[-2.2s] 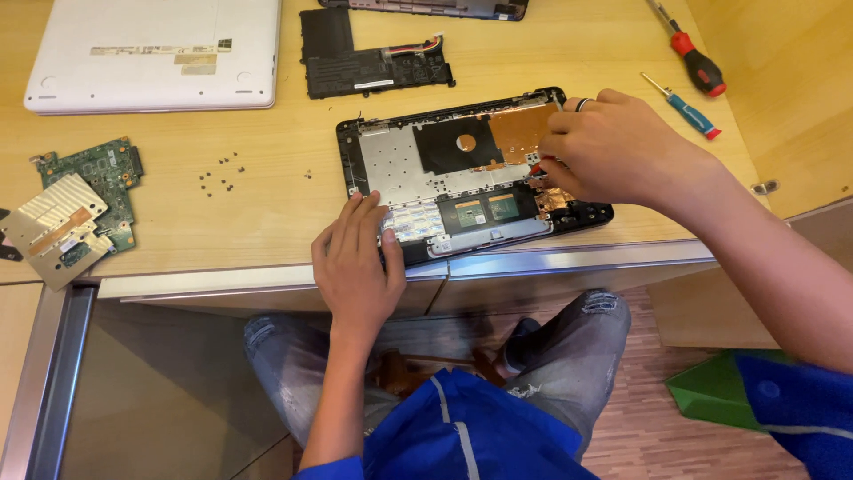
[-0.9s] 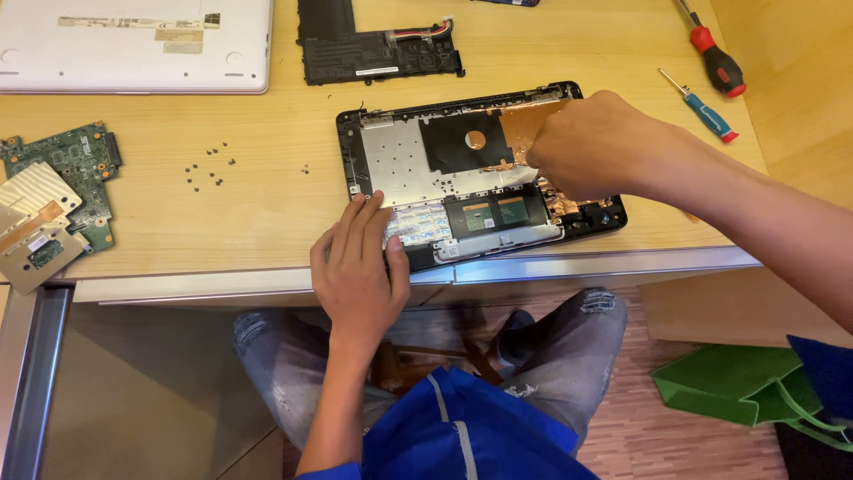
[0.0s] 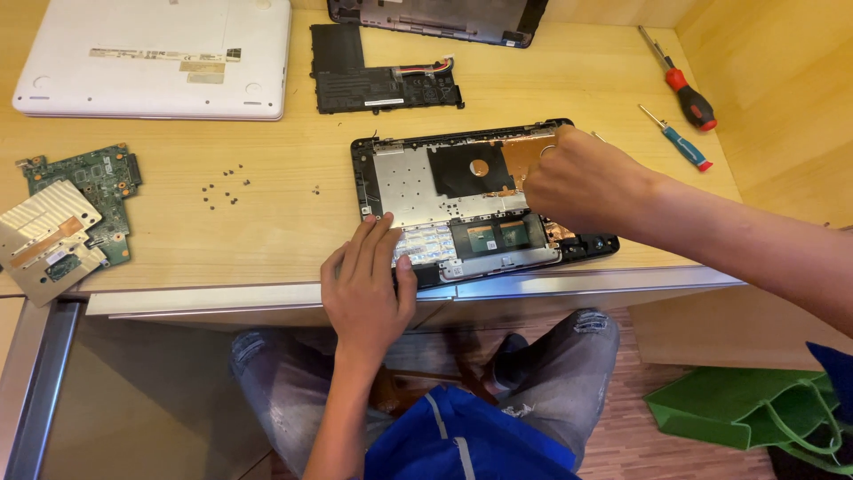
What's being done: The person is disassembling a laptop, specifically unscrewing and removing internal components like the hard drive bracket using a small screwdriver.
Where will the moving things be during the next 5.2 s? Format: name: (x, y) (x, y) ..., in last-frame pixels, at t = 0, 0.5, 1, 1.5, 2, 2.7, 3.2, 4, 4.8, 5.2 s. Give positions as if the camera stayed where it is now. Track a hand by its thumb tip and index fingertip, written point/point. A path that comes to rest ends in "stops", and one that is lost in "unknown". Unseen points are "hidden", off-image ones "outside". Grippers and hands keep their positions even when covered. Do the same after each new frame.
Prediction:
right hand: (557, 191)/(573, 201) (562, 210)/(569, 195) (554, 193)/(552, 191) (559, 188)/(557, 197) (557, 195)/(555, 200) (558, 190)/(554, 195) (567, 201)/(554, 195) (559, 194)/(554, 199) (552, 199)/(553, 206) (569, 199)/(569, 204)

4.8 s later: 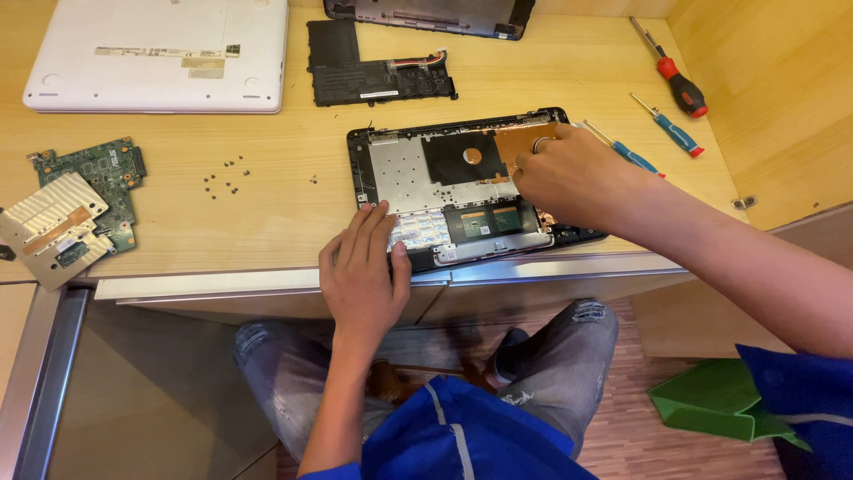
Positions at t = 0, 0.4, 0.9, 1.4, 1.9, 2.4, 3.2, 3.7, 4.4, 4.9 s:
small red screwdriver: hidden hidden (528, 178) (467, 230) (488, 231) (519, 205) (513, 204) (514, 200) (619, 167) (591, 179)
left hand: (401, 242)/(396, 217) (401, 242)/(396, 218) (400, 241)/(397, 217) (434, 252)/(426, 238) (382, 237)/(376, 219) (299, 184)/(290, 147) (309, 179)/(304, 159) (300, 173)/(304, 155) (462, 248)/(433, 205) (499, 246)/(457, 204)
right hand: (543, 184)/(545, 191) (560, 184)/(560, 189) (543, 174)/(554, 169) (460, 234)/(454, 230) (478, 236)/(468, 230) (509, 205)/(505, 199) (507, 204)/(504, 200) (508, 199)/(504, 193) (623, 176)/(611, 165) (594, 185)/(587, 176)

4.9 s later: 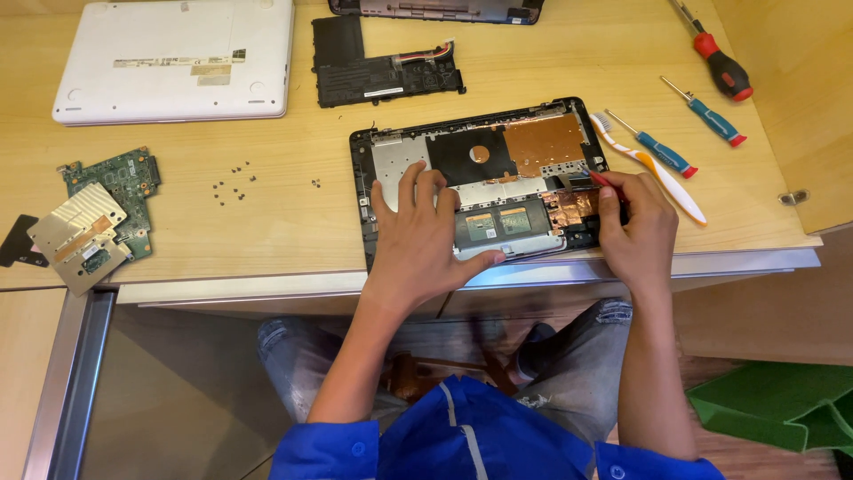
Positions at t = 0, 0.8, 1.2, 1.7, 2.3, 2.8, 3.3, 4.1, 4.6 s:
small red screwdriver: (601, 180) (598, 182) (600, 182) (596, 188) (596, 189) (596, 190) (653, 179) (532, 224) (525, 226)
left hand: (496, 255)/(453, 210) (496, 242)/(447, 207) (497, 239)/(456, 210) (495, 243)/(458, 219) (477, 219)/(460, 211) (458, 214)/(460, 200) (465, 218)/(462, 197) (470, 207)/(464, 196) (468, 207)/(462, 199)
right hand: (604, 187)/(597, 177) (605, 191)/(596, 181) (608, 190)/(598, 179) (602, 193)/(595, 186) (600, 196)/(593, 187) (602, 197)/(595, 187) (643, 182)/(642, 169) (542, 232)/(539, 225) (535, 234)/(533, 235)

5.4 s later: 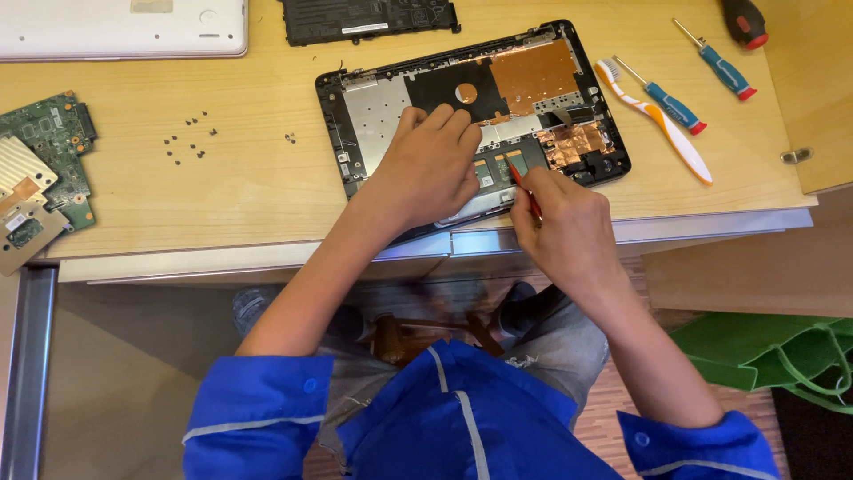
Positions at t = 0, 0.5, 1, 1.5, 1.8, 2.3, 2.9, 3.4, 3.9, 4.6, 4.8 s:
small red screwdriver: (520, 180) (521, 162) (526, 146) (521, 154) (520, 153) (518, 152) (531, 135) (552, 137) (566, 129) (571, 130) (573, 131)
open black laptop chassis: (471, 131) (465, 125) (465, 124) (468, 122) (467, 121) (464, 122) (468, 126) (473, 120) (481, 118) (484, 126) (493, 130)
black touchpad module with green board: (501, 167) (501, 167) (501, 167) (501, 167) (501, 167) (501, 167) (501, 151) (480, 110) (419, 51) (405, 174) (406, 159)
left hand: (468, 169)/(471, 144) (463, 165)/(475, 125) (465, 164)/(479, 112) (467, 168)/(479, 117) (466, 169)/(478, 125) (463, 168)/(475, 125) (498, 147)/(480, 135) (474, 100)/(461, 100) (392, 25)/(402, 24) (394, 155)/(387, 169) (386, 143)/(385, 152)
right hand: (523, 193)/(522, 197) (527, 172)/(536, 176) (533, 153)/(543, 168) (538, 165)/(542, 170) (547, 160)/(528, 156) (535, 159)/(533, 178) (537, 145)/(539, 159) (553, 137)/(562, 147) (569, 134)/(572, 129) (576, 141)/(578, 131) (580, 146)/(581, 135)

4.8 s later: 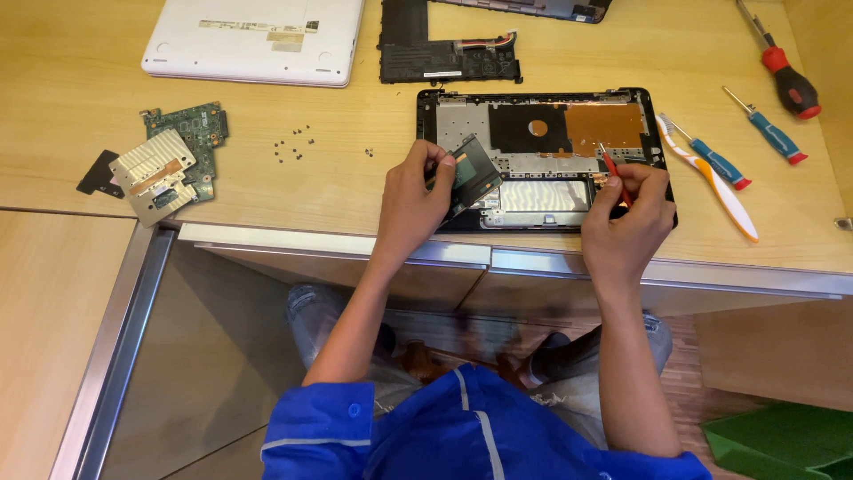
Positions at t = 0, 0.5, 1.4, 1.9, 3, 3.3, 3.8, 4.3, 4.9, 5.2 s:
small red screwdriver: (612, 168) (612, 172) (599, 173) (597, 177) (430, 199) (410, 191) (411, 189) (413, 188) (409, 191) (406, 191)
black touchpad module with green board: (462, 177) (412, 134) (398, 136) (399, 136) (397, 160) (386, 158) stops
left hand: (448, 160)/(446, 168) (397, 161)/(386, 136) (391, 155)/(386, 153) (386, 156)/(388, 155) (385, 156)/(385, 135) (376, 154)/(381, 119) (378, 154)/(388, 120) (383, 154)/(395, 120) (378, 158)/(392, 128) (376, 157)/(391, 125)
right hand: (618, 182)/(619, 172) (615, 183)/(620, 171) (606, 187)/(612, 177) (604, 189)/(608, 180) (435, 208)/(424, 188) (425, 210)/(412, 193) (424, 210)/(413, 191) (424, 208)/(413, 194) (422, 209)/(412, 197) (415, 211)/(408, 199)

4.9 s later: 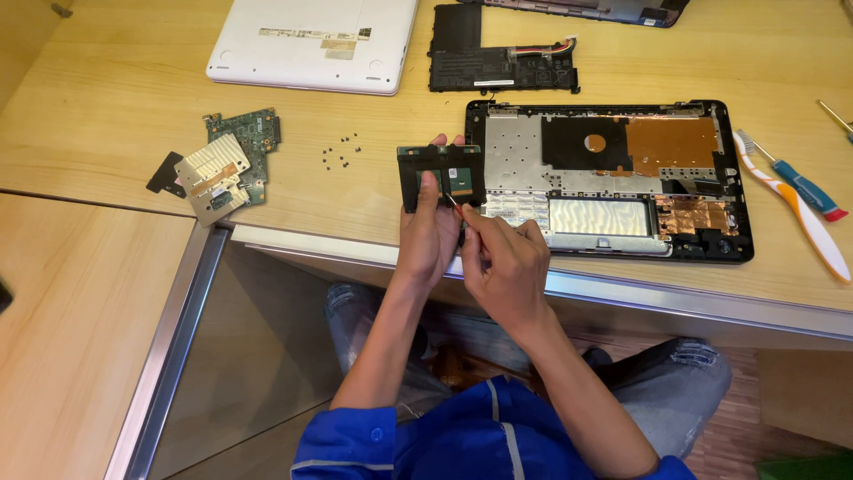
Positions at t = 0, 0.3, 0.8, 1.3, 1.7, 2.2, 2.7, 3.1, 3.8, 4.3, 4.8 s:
left hand: (428, 172)/(443, 141) (425, 171)/(442, 139) (419, 173)/(436, 139) (424, 173)/(437, 142) (421, 171)/(435, 144) (419, 175)/(434, 144) (421, 167)/(443, 155) (427, 172)/(445, 154) (424, 175)/(444, 156) (408, 175)/(432, 143) (408, 175)/(426, 149)

